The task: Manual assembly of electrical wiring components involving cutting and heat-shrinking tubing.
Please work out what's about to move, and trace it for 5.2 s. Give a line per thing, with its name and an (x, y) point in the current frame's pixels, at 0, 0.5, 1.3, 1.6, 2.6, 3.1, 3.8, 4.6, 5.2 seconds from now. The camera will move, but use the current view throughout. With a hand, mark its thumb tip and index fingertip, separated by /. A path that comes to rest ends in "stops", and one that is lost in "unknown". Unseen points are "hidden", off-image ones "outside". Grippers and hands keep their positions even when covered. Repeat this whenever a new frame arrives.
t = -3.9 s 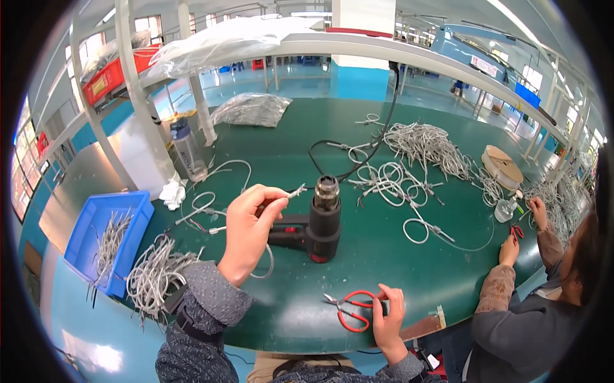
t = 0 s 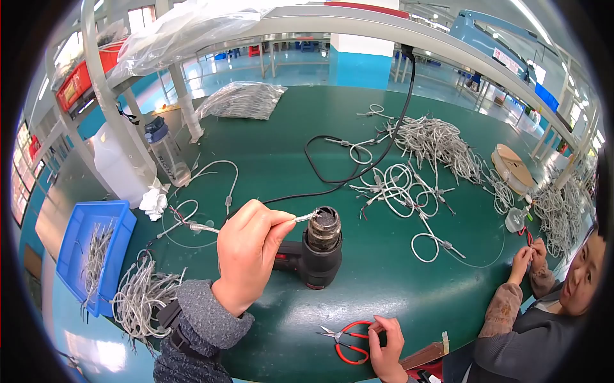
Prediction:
grey cable with stripped ends: (299, 219) (301, 216) (254, 322) (242, 352) hidden hidden hidden hidden hidden
grey cable with inline connector: hidden hidden hidden hidden hidden hidden (395, 185) (396, 170) (422, 299)
left hand: (290, 222)/(286, 219) (292, 221)/(287, 216) (251, 326)/(244, 315) (237, 356)/(232, 346) (128, 278)/(124, 267) (263, 353)/(264, 346) (260, 349)/(262, 344) unknown
right hand: (372, 330)/(376, 318) (373, 329)/(376, 317) (377, 323)/(380, 311) (380, 321)/(382, 309) (374, 325)/(377, 314) (385, 224)/(388, 219) (405, 170)/(398, 181) (420, 166)/(407, 167) (402, 332)/(390, 322)

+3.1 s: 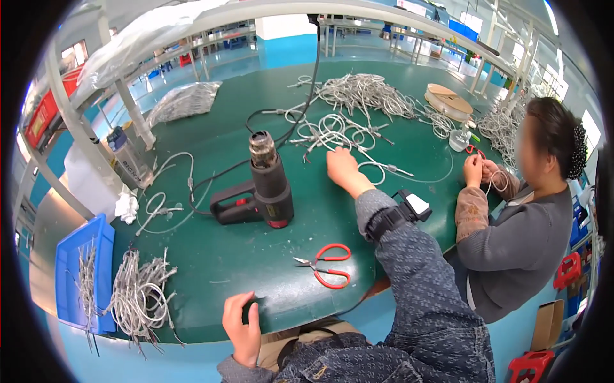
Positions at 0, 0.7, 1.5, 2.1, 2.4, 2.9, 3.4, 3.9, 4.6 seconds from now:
grey cable with inline connector: hidden (327, 132) (324, 119) (362, 192) (294, 310) (284, 346) (294, 331) (297, 330) (293, 334)
right hand: (329, 169)/(331, 164) (332, 117)/(329, 128) (344, 110)/(333, 114) (359, 227)/(345, 224) (313, 347)/(306, 340) (301, 316)/(292, 308) (289, 309)/(283, 311) (285, 314)/(283, 316) (284, 323)/(282, 320)

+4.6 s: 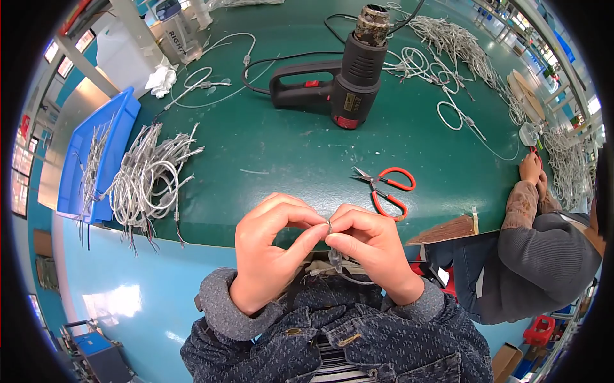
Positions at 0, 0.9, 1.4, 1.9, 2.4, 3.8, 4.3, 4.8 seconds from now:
grey cable with inline connector: (337, 260) (343, 302) (336, 294) (340, 291) (321, 265) (331, 291) (342, 282) (309, 251)
left hand: (320, 230)/(315, 223) (321, 277)/(316, 270) (325, 270)/(316, 260) (324, 267)/(314, 257) (321, 269)/(311, 261) (327, 270)/(317, 262) (325, 260)/(320, 254) (298, 250)/(301, 250)
right hand: (329, 242)/(327, 239) (324, 279)/(329, 286) (323, 278)/(327, 280) (322, 273)/(327, 273) (324, 272)/(331, 267) (329, 274)/(326, 275) (329, 264)/(328, 267) (312, 259)/(313, 259)

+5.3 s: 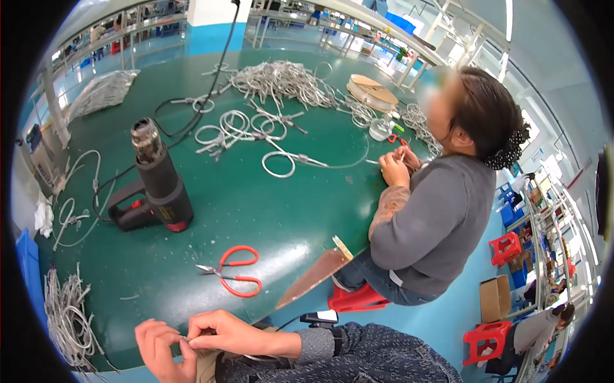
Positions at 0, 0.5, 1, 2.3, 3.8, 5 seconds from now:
grey cable with inline connector: (186, 340) hidden hidden hidden (199, 360) (178, 335)
left hand: (184, 340)/(181, 339) (187, 330)/(185, 327) (190, 336)/(188, 334) (194, 333)/(194, 330) (172, 340)/(172, 331) (179, 339)/(186, 337)
right hand: (195, 345)/(199, 345) (198, 332)/(199, 333) (199, 329)/(202, 331) (205, 331)/(206, 332) (175, 327)/(178, 338) (179, 326)/(180, 326)

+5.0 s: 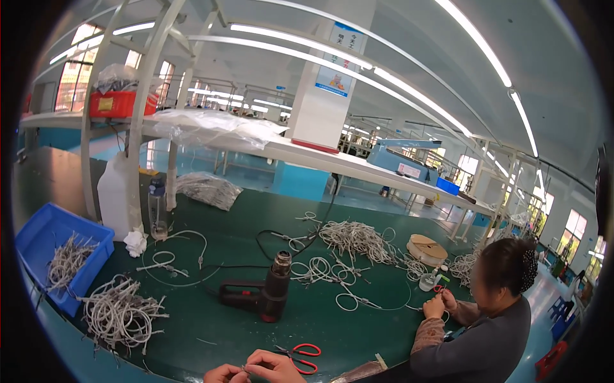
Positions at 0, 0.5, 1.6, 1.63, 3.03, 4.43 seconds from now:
red-handled scissors: (300, 357) (300, 357) (300, 357) (300, 357) (293, 357) outside
grey cable with inline connector: (244, 371) (245, 371) outside (193, 382) (227, 375) outside
thin clear heat-shrink tubing: (206, 342) (206, 342) (206, 342) (206, 342) hidden (243, 373)
left hand: (245, 372)/(249, 374) (245, 372)/(248, 373) (173, 360)/(180, 363) (167, 359)/(174, 362) (243, 373)/(243, 372) (242, 370)/(245, 371)
right hand: (248, 366)/(248, 366) (248, 364)/(247, 365) (290, 336)/(287, 332) (287, 337)/(284, 333) (293, 365)/(287, 352) outside/(257, 364)

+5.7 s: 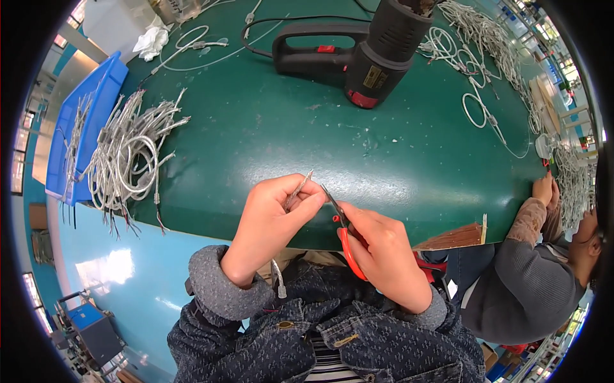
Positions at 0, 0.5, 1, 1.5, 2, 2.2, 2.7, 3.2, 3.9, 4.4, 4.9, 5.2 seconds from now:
red-handled scissors: (344, 230) (346, 215) (343, 211) (341, 215) (343, 214) (345, 214) (357, 216) (411, 180) (438, 155) stops
grey cable with inline connector: (276, 266) (282, 254) (283, 253) (282, 254) (283, 255) (285, 255) (275, 261) (272, 176) (221, 207) (209, 257) (284, 224) (291, 216)
thin clear heat-shrink tubing: (320, 191) (324, 186) (321, 184) (321, 184) (321, 183) (322, 184) (310, 185) hidden hidden (262, 136) stops
left hand: (320, 196)/(321, 200) (319, 188)/(322, 191) (318, 187)/(322, 187) (319, 188)/(320, 192) (320, 189)/(316, 191) (320, 187)/(318, 191) (301, 188)/(303, 181) (290, 185)/(289, 181) (254, 129)/(257, 118) (239, 162)/(250, 155) (285, 234)/(298, 235) (286, 222)/(299, 226)
right hand: (344, 236)/(340, 203) (344, 225)/(344, 196) (345, 221)/(346, 199) (347, 223)/(341, 196) (349, 221)/(342, 193) (349, 222)/(344, 197) (364, 216)/(368, 203) (412, 184)/(414, 166) (400, 178)/(402, 168) (350, 192)/(350, 181) (390, 179)/(392, 169) (401, 175)/(403, 168)

